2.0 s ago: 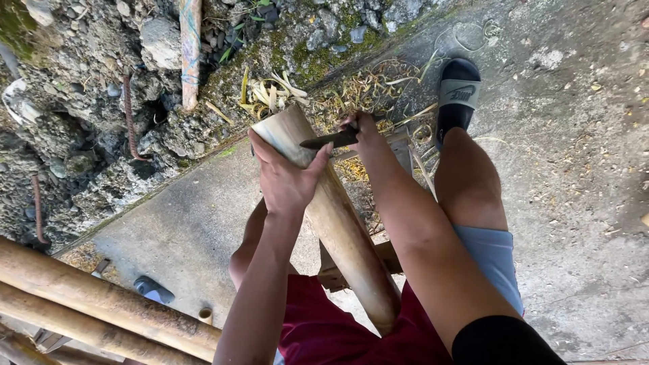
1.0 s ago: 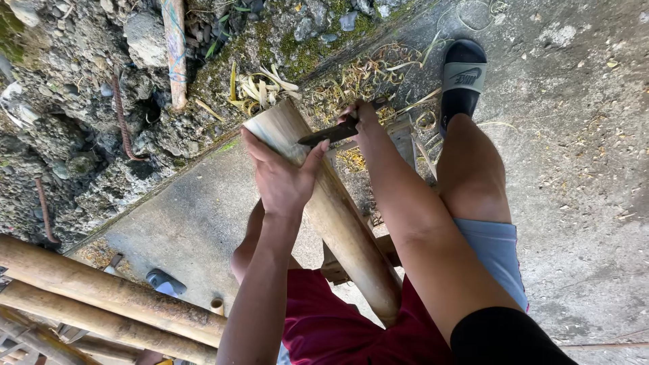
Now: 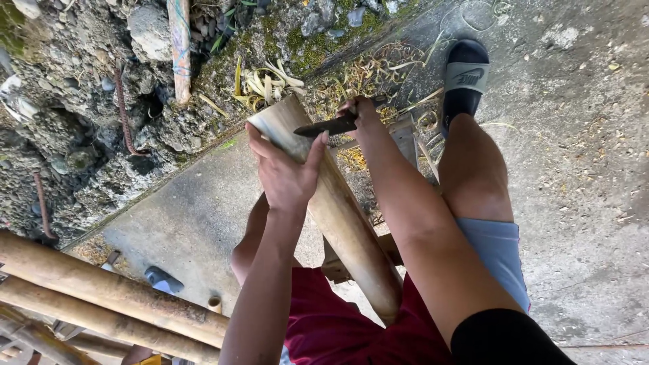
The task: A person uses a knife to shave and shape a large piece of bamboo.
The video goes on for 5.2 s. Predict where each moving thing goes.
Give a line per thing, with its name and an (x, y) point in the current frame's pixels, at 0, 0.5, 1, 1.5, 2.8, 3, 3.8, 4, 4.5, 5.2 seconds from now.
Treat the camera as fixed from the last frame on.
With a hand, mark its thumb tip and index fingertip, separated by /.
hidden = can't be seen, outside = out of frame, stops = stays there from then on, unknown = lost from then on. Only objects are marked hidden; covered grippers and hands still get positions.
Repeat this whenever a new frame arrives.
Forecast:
long black-handled knife: (346, 121) (345, 123) (342, 115) (353, 120) (341, 122) (341, 123) (328, 111) (337, 116) (334, 111) (337, 108)
thick pale shaved bamboo pole: (332, 207) (332, 211) (334, 213) (330, 218) (331, 201) (332, 201) (336, 200) (340, 199) (338, 189) (340, 190)
left hand: (324, 136)/(245, 125) (328, 143)/(243, 127) (327, 141)/(240, 130) (330, 150)/(240, 130) (331, 140)/(242, 128) (328, 140)/(241, 127) (317, 123)/(247, 120) (332, 130)/(250, 121) (328, 120)/(249, 112) (327, 109)/(263, 114)
right hand: (354, 97)/(355, 101) (348, 94)/(352, 99) (339, 97)/(344, 100) (354, 99)/(359, 105) (338, 97)/(341, 102) (339, 97)/(343, 101) (336, 85)/(335, 91) (339, 84)/(342, 91) (330, 82)/(338, 88) (334, 90)/(340, 93)

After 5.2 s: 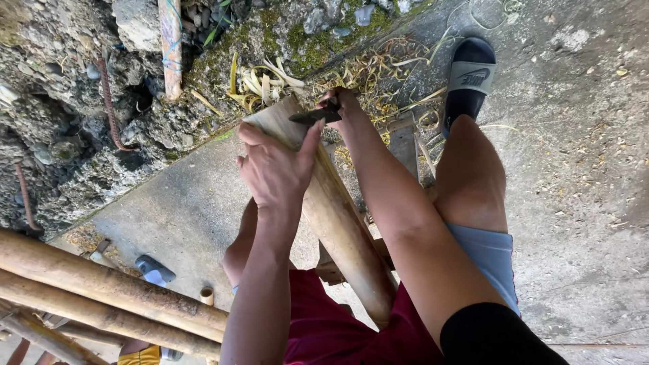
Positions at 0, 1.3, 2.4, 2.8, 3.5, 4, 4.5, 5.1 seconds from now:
left hand: (318, 125)/(250, 127) (320, 122)/(255, 126) (323, 130)/(249, 132) (314, 105)/(257, 123) (316, 105)/(253, 119) (322, 107)/(253, 122) (322, 109)/(246, 125) (324, 116)/(247, 131)
right hand: (328, 91)/(334, 94) (340, 78)/(339, 83) (347, 77)/(347, 80) (328, 75)/(332, 78) (331, 80)/(334, 84) (335, 81)/(339, 85) (340, 89)/(337, 91) (337, 96)/(339, 98)

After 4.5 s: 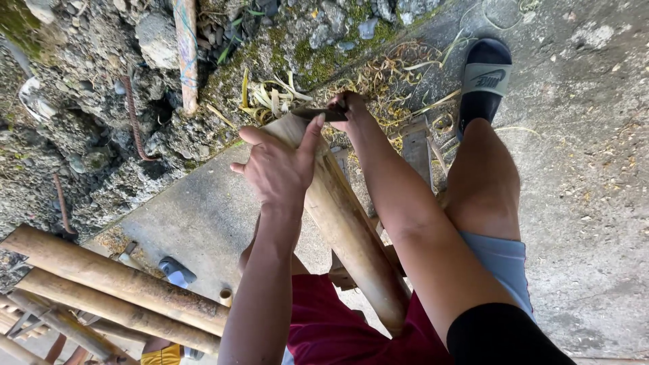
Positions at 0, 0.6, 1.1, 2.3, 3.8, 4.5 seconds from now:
long black-handled knife: (336, 112) (335, 115) (332, 105) (338, 109) (390, 111) (503, 102)
thick pale shaved bamboo pole: (339, 220) (338, 221) (336, 220) (339, 231) (321, 272) (317, 274)
left hand: (320, 119)/(247, 137) (322, 126)/(248, 143) (313, 114)/(251, 130) (319, 127)/(253, 143) (261, 147)/(249, 154) (407, 220)/(400, 209)
right hand: (344, 93)/(340, 96) (341, 101)/(342, 102) (338, 87)/(339, 90) (350, 84)/(341, 93) (400, 98)/(393, 98) (512, 97)/(500, 103)

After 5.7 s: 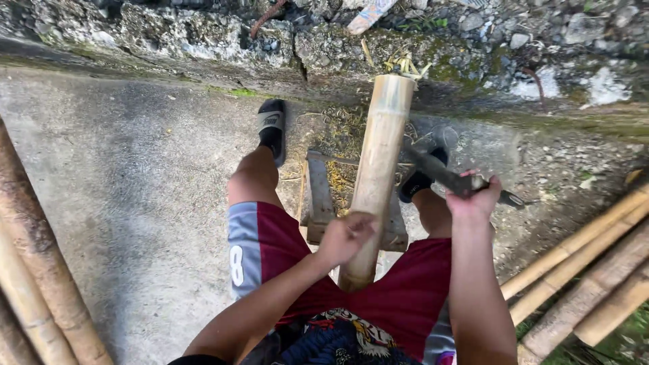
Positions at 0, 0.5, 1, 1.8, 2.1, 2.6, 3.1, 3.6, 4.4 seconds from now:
long black-handled knife: (467, 185) (465, 239) (481, 262) (477, 253) (473, 267) (459, 288) (479, 277) (465, 244) (421, 179)
left hand: (378, 231)/(380, 221) (358, 222)/(368, 228) (365, 233)/(369, 234) (319, 216)/(325, 223) (322, 220)/(327, 230) (318, 214)/(313, 215) (211, 243)/(207, 248) (254, 282)/(262, 286) (258, 281)/(265, 286)
right hand: (496, 178)/(478, 170) (505, 236)/(490, 234) (548, 263)/(525, 270) (524, 245)/(500, 257) (532, 263)/(503, 275) (498, 280)/(480, 288) (535, 282)/(514, 289) (520, 247)/(501, 257) (458, 163)/(447, 179)

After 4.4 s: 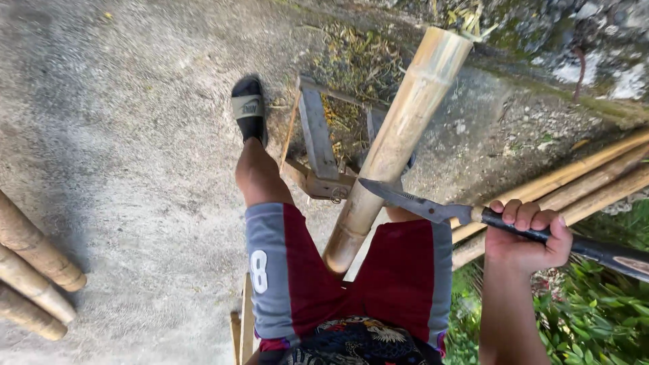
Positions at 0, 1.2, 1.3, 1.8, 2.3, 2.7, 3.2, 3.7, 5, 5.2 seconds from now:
long black-handled knife: (501, 220) (498, 211) (493, 235) (500, 268) (486, 309) (483, 306) (476, 299) stops
left hand: (259, 259)/(265, 262) (250, 314)/(256, 311) (264, 307)/(268, 302) (263, 311)/(266, 305) (298, 273)/(292, 267) (356, 207)/(352, 212) (349, 196)/(358, 200) (340, 188)/(343, 193) (340, 189)/(348, 195) (338, 186)/(349, 186)
right hand: (562, 223)/(537, 233) (559, 213)/(537, 222) (552, 239)/(529, 248) (575, 281)/(539, 286) (535, 313)/(509, 318) (524, 350)/(499, 341) (505, 346)/(493, 341) (504, 340)/(492, 342) (516, 337)/(503, 338) (529, 348)/(503, 341)

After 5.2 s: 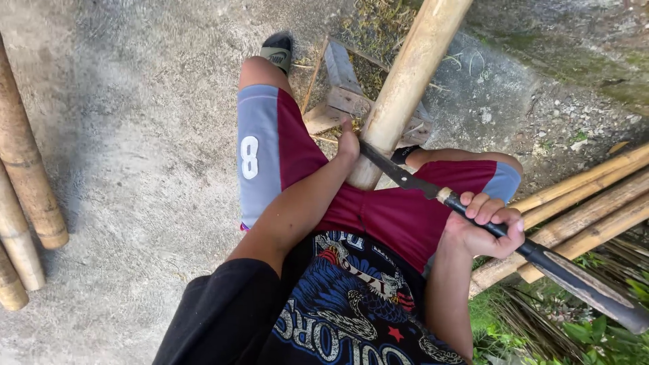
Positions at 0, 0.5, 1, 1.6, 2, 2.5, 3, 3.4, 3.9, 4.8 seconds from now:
long black-handled knife: (475, 213) (474, 221) (470, 219) (466, 210) (478, 220) (482, 218) (475, 217) (472, 216) (466, 228) (471, 225)
left hand: (345, 117)/(355, 130) (347, 118)/(352, 138) (343, 116)/(352, 137) (339, 114)/(350, 126) (350, 117)/(355, 131) (352, 116)/(358, 136) (352, 115)/(357, 139) (351, 114)/(356, 137) (348, 116)/(353, 138) (345, 125)/(349, 148)
right hand: (525, 223)/(499, 221) (502, 229)/(491, 232) (500, 225)/(489, 229) (492, 216)/(483, 218) (511, 232)/(500, 233) (519, 226)/(505, 228) (504, 223)/(494, 226) (497, 221)/(489, 224) (486, 237)/(478, 239) (493, 233)/(485, 234)

